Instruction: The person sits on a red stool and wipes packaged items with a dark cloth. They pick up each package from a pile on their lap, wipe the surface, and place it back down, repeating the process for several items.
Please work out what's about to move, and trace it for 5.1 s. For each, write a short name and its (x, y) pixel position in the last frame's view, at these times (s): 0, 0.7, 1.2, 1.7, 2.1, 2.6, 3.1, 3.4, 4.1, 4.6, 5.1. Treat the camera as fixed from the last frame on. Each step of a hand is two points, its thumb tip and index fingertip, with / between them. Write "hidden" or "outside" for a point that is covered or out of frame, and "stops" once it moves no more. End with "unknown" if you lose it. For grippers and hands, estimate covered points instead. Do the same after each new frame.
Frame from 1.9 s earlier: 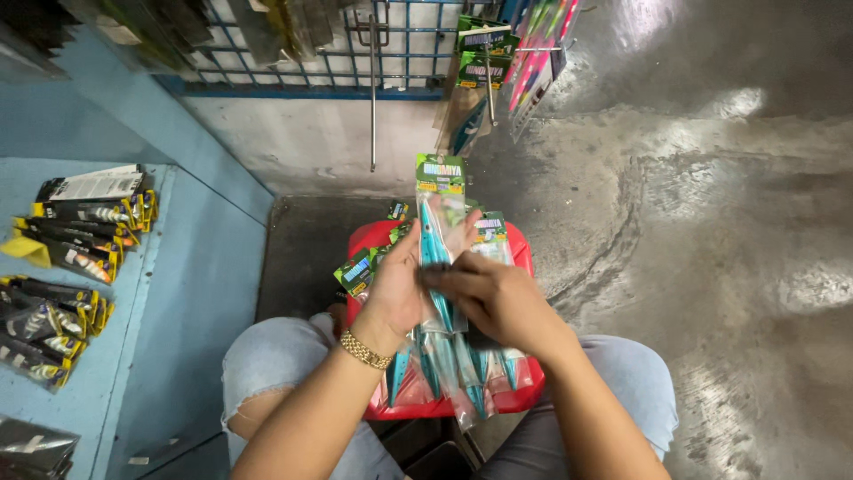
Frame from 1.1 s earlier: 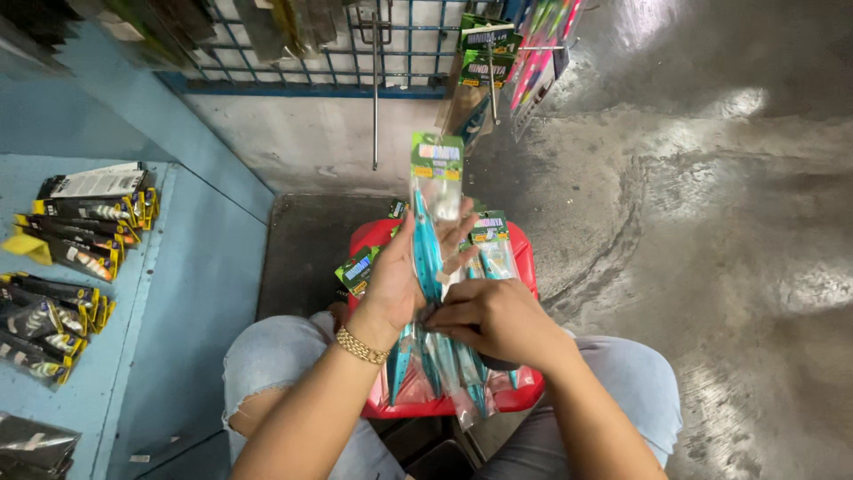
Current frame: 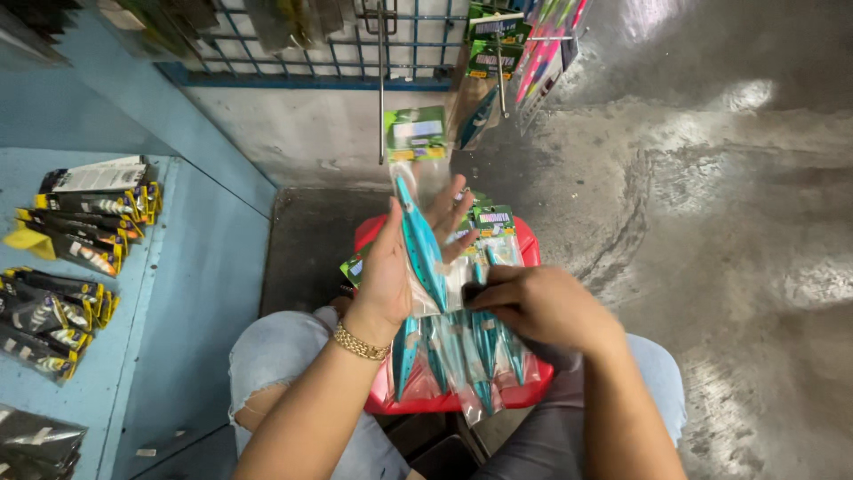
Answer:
blue fishing lure in clear packet with green header: (424, 213) (452, 221) (427, 213) (476, 232) (480, 244) (484, 247) (487, 255) (493, 267) (496, 268) (489, 264) (475, 250)
dark grey cloth: (526, 333) (476, 305) (493, 336) (495, 266) (501, 285) (511, 301) (513, 285) (612, 228) (562, 246) (566, 216) (645, 212)
left hand: (394, 204)/(426, 172) (435, 226)/(444, 187) (402, 213)/(408, 170) (474, 281)/(465, 205) (466, 293)/(466, 221) (478, 301)/(474, 219) (475, 306)/(481, 227) (482, 318)/(509, 236) (492, 308)/(518, 253) (497, 294)/(515, 254) (484, 286)/(486, 220)
right hand: (492, 320)/(474, 316) (470, 273)/(455, 257) (472, 331)/(450, 325) (490, 266)/(482, 241) (488, 274)/(471, 261) (495, 271)/(476, 259) (514, 259)/(498, 242) (668, 204)/(665, 192) (549, 222)/(561, 209) (512, 241)/(531, 201) (703, 197)/(685, 179)

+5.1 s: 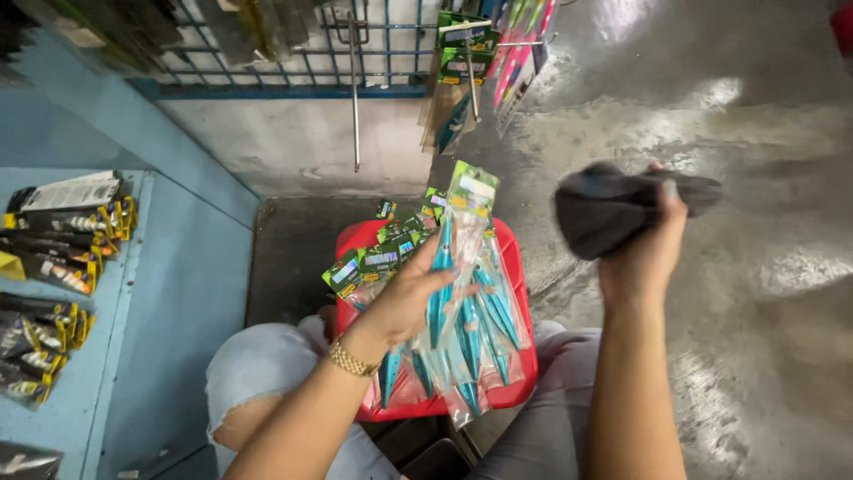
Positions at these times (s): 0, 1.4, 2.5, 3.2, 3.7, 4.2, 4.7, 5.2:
blue fishing lure in clear packet with green header: (456, 253) (463, 260) (452, 245) (456, 257) (457, 254) (437, 240) (431, 234) (404, 223)
dark grey cloth: (620, 209) (482, 253) (467, 276) (451, 268) (488, 258) (466, 278) (460, 287) (443, 320)
left hand: (466, 289)/(466, 224) (450, 322)/(465, 234) (406, 246)/(440, 230) (416, 242)/(458, 229) (452, 262)/(467, 222) (424, 236)/(445, 208) (415, 232)/(433, 196) (382, 224)/(394, 187)
right hand: (673, 192)/(656, 176) (487, 240)/(488, 226) (463, 254)/(462, 243) (458, 275)/(449, 252) (492, 248)/(488, 229) (472, 275)/(457, 253) (468, 288)/(450, 267) (441, 340)/(416, 326)

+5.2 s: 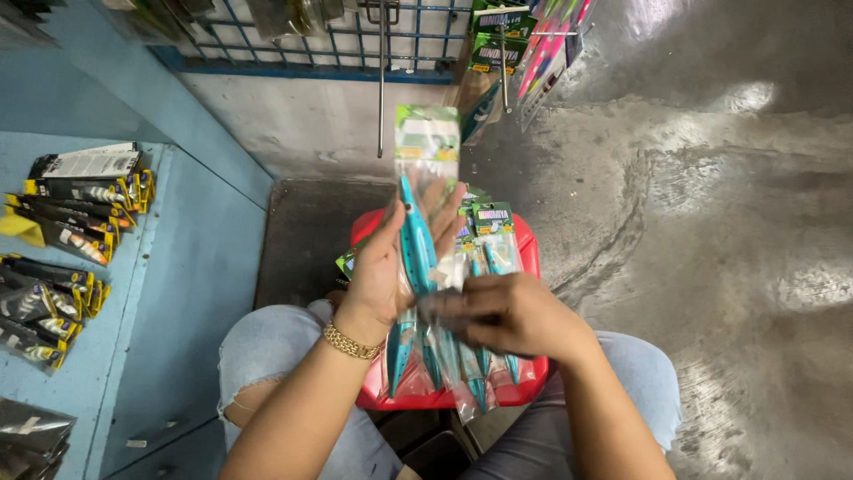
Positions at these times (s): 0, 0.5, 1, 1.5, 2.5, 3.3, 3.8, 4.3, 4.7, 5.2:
blue fishing lure in clear packet with green header: (426, 213) (426, 212) (428, 214) (428, 210) (425, 209) (419, 208) (422, 213) (423, 212) (453, 225) (443, 217)
dark grey cloth: (460, 316) (471, 325) (492, 325) (482, 329) (473, 310) (471, 331) (432, 309) (482, 288) (488, 275) (527, 278)
left hand: (404, 214)/(419, 176) (403, 211)/(421, 168) (406, 212)/(420, 168) (411, 214)/(418, 169) (403, 213)/(413, 168) (395, 211)/(403, 167) (401, 213)/(405, 168) (403, 212)/(413, 167) (439, 231)/(454, 192) (419, 215)/(449, 184)
right hand: (456, 336)/(432, 319) (468, 337)/(433, 316) (502, 329)/(463, 303) (484, 337)/(447, 311) (479, 323)/(452, 297) (474, 342)/(445, 323) (436, 324)/(425, 302) (490, 283)/(479, 257) (474, 287)/(481, 257) (522, 293)/(555, 252)

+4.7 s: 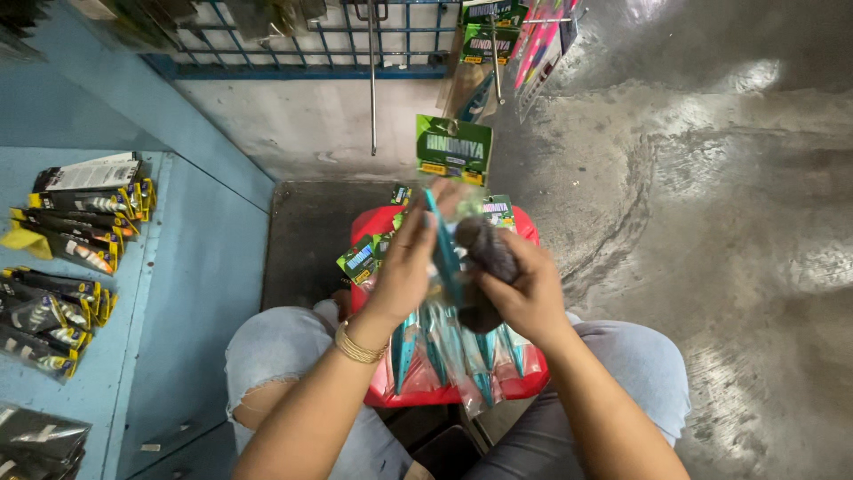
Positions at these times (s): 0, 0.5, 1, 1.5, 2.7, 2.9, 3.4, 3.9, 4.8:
blue fishing lure in clear packet with green header: (446, 220) (434, 212) (448, 220) (472, 226) (509, 150) (518, 146) (512, 121) (498, 90) (478, 95)
dark grey cloth: (485, 269) (524, 271) (462, 259) (504, 283) (540, 258) (537, 262) (533, 261) (536, 261) (481, 232)
left hand: (433, 227)/(446, 187) (412, 212)/(441, 179) (420, 208)/(494, 200) (461, 241)/(443, 177) (489, 131)/(483, 138) (498, 125)/(491, 131) (492, 103)/(487, 112) (482, 70)/(470, 84) (460, 238)/(456, 215)
right hand: (472, 282)/(478, 251) (519, 286)/(551, 243) (468, 293)/(455, 268) (488, 252)/(484, 234) (537, 211)/(535, 202) (529, 213)/(527, 205) (521, 216)/(519, 206) (522, 217)/(520, 208) (508, 250)/(532, 195)

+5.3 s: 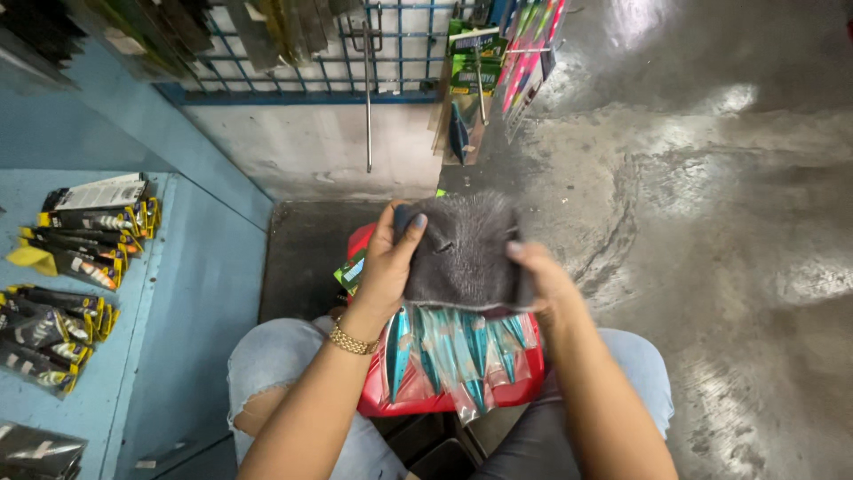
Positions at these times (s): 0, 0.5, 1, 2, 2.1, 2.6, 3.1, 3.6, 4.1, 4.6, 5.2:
dark grey cloth: (462, 253) (606, 197) (575, 204) (504, 242) (469, 235) (473, 256) (467, 261) (482, 248) (447, 273) (477, 243) (482, 241)
blue fishing lure in clear packet with green header: (449, 327) (449, 327) (449, 327) (459, 287) (455, 298) (450, 299) (451, 288) (444, 286) (438, 284) (448, 289) (439, 299)
left hand: (423, 223)/(419, 218) (452, 244)/(411, 279) (451, 272)/(432, 245) (476, 293)/(451, 209) (475, 299)/(469, 226) (474, 298)/(460, 212) (466, 288)/(464, 213) (455, 290)/(463, 216) (452, 282)/(453, 216) (460, 312)/(480, 242) (460, 313)/(476, 243)
right hand: (494, 250)/(481, 247) (615, 199)/(622, 188) (592, 201)/(595, 199) (496, 296)/(480, 263) (459, 297)/(440, 262) (477, 284)/(462, 253) (469, 282)/(461, 266) (481, 274)/(475, 245) (439, 296)/(433, 272) (474, 262)/(464, 235) (473, 253)/(464, 225)

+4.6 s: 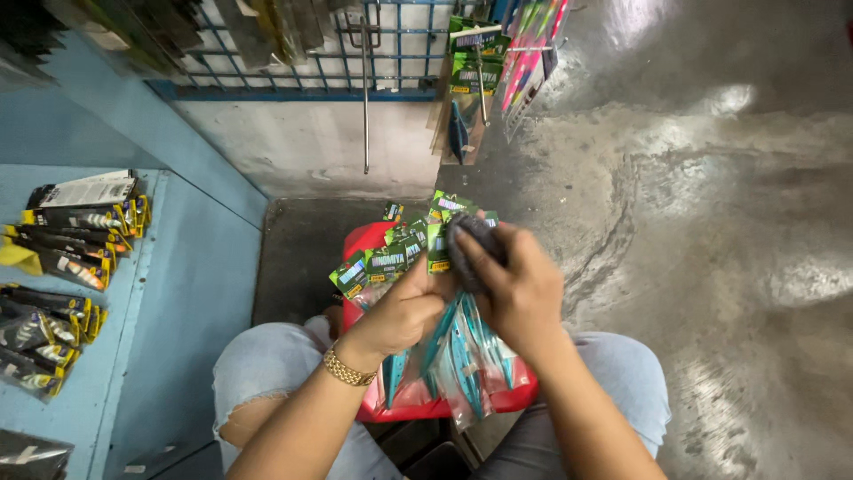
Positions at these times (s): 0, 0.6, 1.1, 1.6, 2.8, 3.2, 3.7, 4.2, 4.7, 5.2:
dark grey cloth: (475, 251) (480, 249) (464, 273) (479, 272) (446, 275) (444, 280) (456, 282) (463, 293) (465, 252) (478, 244)
blue fishing lure in clear packet with green header: (444, 296) (433, 306) (438, 307) (437, 299) (435, 302) (434, 293) (426, 280) (447, 248) (442, 266) (440, 264)
left hand: (456, 321)/(477, 250) (456, 321)/(473, 250) (448, 313)/(468, 250) (458, 305)/(466, 224) (453, 310)/(471, 239) (440, 300)/(439, 213) (425, 250)/(441, 220) (417, 271)/(439, 215) (425, 275)/(451, 256) (430, 241)/(458, 244)
right hand: (471, 270)/(461, 243) (470, 261)/(461, 233) (465, 302)/(451, 248) (482, 280)/(482, 260) (451, 303)/(430, 261) (446, 304)/(426, 271) (463, 281)/(453, 229) (471, 253)/(474, 247) (476, 283)/(460, 239) (487, 270)/(462, 230)

